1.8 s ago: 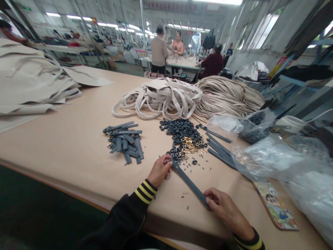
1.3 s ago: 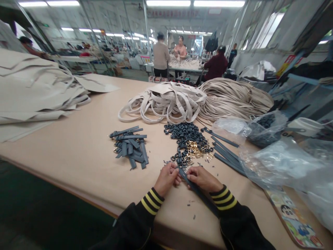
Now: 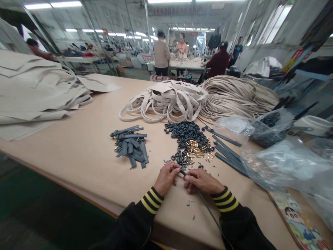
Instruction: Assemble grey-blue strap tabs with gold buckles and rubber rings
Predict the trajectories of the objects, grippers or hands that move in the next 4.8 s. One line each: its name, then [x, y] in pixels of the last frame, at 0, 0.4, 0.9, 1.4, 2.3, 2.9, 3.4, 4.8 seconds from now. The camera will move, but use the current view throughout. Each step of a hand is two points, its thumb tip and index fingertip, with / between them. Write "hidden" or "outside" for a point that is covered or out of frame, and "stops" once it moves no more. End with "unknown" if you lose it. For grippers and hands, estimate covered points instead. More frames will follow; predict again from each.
grey-blue strap tab: [201, 197] [202, 199] [203, 200] [202, 202] [203, 194] [188, 167] [186, 171] [201, 154]
dark rubber ring: hidden hidden hidden hidden [170, 163] [181, 164] [183, 169] hidden
left hand: [181, 169]/[181, 170] [179, 166]/[179, 167] [180, 166]/[179, 169] [180, 166]/[179, 169] [171, 163]/[171, 165] [181, 164]/[179, 166] [183, 168]/[181, 170] [192, 157]/[195, 159]
right hand: [185, 176]/[187, 184] [185, 177]/[185, 186] [185, 177]/[185, 185] [186, 179]/[186, 185] [189, 171]/[191, 176] [189, 167]/[192, 176] [189, 173]/[193, 182] [201, 158]/[200, 163]

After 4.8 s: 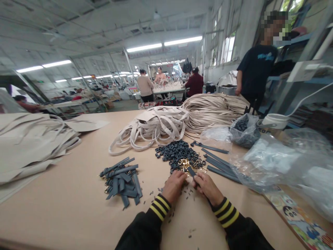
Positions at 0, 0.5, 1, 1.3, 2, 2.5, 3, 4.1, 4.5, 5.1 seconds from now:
grey-blue strap tab: [193, 173] [191, 181] [193, 178] [195, 177] [195, 176] [189, 179] [186, 180] [180, 189] [177, 190] [176, 192]
gold buckle: hidden hidden hidden hidden [185, 178] [182, 180] hidden [176, 185] [172, 188] hidden
left hand: [185, 179]/[188, 179] [186, 179]/[184, 178] [179, 176]/[183, 175] [166, 183]/[171, 181] [183, 176]/[184, 180] [189, 181]/[188, 185] unknown
right hand: [193, 177]/[193, 183] [190, 183]/[191, 189] [189, 182]/[188, 181] [190, 179]/[193, 183] [189, 179]/[190, 181] [184, 185]/[187, 189] [184, 187]/[187, 190] [183, 191]/[184, 192] [182, 194]/[182, 196] [182, 195]/[184, 197]

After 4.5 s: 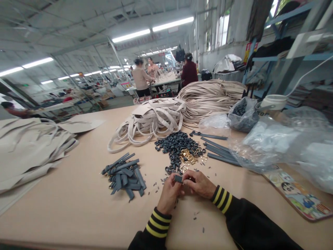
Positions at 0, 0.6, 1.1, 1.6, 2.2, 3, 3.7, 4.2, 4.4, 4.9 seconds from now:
grey-blue strap tab: [179, 179] [178, 181] [181, 183] [178, 184] [182, 181] [184, 189] [185, 193] [189, 192] [188, 190] [185, 187]
gold buckle: [174, 177] hidden hidden hidden hidden [176, 187] hidden hidden hidden hidden
dark rubber ring: hidden hidden hidden hidden hidden hidden hidden [177, 176] [179, 177] [185, 186]
left hand: [184, 180]/[182, 180] [179, 179]/[180, 180] [185, 184]/[186, 184] [183, 183]/[181, 185] [181, 186]/[184, 185] [180, 189]/[178, 190] [184, 190]/[182, 190] [182, 187]/[182, 191] [182, 187]/[181, 191] [180, 185]/[179, 188]
right hand: [185, 182]/[184, 184] [184, 183]/[186, 185] [187, 182]/[189, 180] [184, 186]/[188, 183] [185, 183]/[189, 183] [187, 191]/[186, 189] [187, 193]/[191, 199] [181, 176]/[178, 177] [183, 176]/[181, 177] [188, 189]/[188, 189]

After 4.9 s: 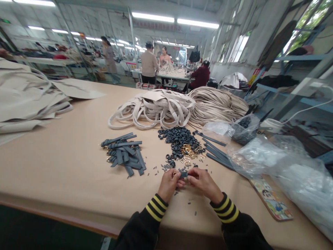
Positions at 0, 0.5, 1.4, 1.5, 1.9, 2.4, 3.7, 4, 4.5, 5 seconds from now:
grey-blue strap tab: [186, 174] [186, 174] [191, 184] [191, 185] [192, 186] [191, 187] [158, 154] [127, 142] hidden hidden
grey-blue strap tab: hidden hidden hidden hidden hidden hidden [217, 159] [215, 158] [195, 181] [197, 182]
dark rubber ring: [186, 174] [182, 176] [192, 184] [193, 185] [192, 186] [191, 187] hidden hidden hidden hidden
left hand: [182, 172]/[180, 175] [182, 174]/[180, 177] [188, 180]/[184, 182] [189, 182]/[185, 183] [189, 184]/[187, 185] [188, 183]/[188, 185] [152, 147]/[151, 151] [123, 135]/[118, 132] [185, 166]/[184, 172] [177, 164]/[176, 168]
right hand: [189, 177]/[188, 177] [183, 178]/[182, 178] [196, 184]/[197, 189] [195, 187]/[198, 194] [194, 188]/[196, 193] [191, 186]/[194, 192] [208, 161]/[208, 163] [218, 160]/[217, 158] [192, 174]/[191, 177] [203, 185]/[196, 181]

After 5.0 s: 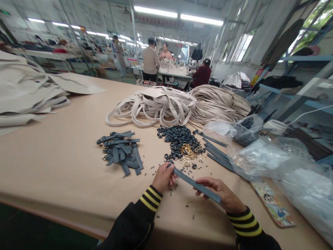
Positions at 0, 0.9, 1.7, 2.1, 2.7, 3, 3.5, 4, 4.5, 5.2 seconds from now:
grey-blue strap tab: [196, 185] [195, 193] [193, 188] [183, 176] [183, 173] [183, 175] [183, 173] [187, 168] [188, 167] [188, 173]
dark rubber ring: hidden hidden hidden hidden hidden hidden hidden [171, 156] [174, 157] [184, 170]
left hand: [176, 165]/[174, 169] [176, 165]/[176, 175] [176, 165]/[174, 173] [176, 168]/[174, 168] [179, 173]/[179, 174] [182, 180]/[182, 182] [181, 179]/[182, 181] [172, 163]/[175, 164] [175, 158]/[173, 160] [186, 171]/[182, 170]
right hand: [202, 189]/[195, 183] [184, 181]/[182, 184] [184, 180]/[179, 181] [185, 179]/[185, 182] [183, 175]/[183, 177] [184, 180]/[184, 182] [183, 176]/[186, 178] [188, 169]/[186, 175] [188, 169]/[188, 175] [187, 172]/[189, 180]

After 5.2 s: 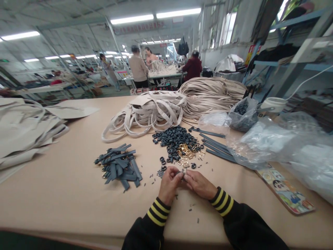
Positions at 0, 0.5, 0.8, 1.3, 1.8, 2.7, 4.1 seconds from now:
grey-blue strap tab: [184, 176] [182, 176] [194, 157] [194, 162] [189, 166] [189, 166] [180, 172]
gold buckle: hidden hidden [186, 164] [184, 166] [184, 168] [183, 168] [175, 172]
left hand: [183, 174]/[179, 173] [179, 171]/[178, 177] [186, 168]/[187, 167] [185, 164]/[185, 167] [189, 169]/[186, 173] [185, 169]/[185, 172] [186, 174]/[184, 173]
right hand: [184, 175]/[188, 182] [186, 178]/[187, 182] [196, 162]/[197, 167] [192, 168]/[192, 169] [187, 175]/[186, 177] [187, 171]/[187, 173] [185, 176]/[185, 177]

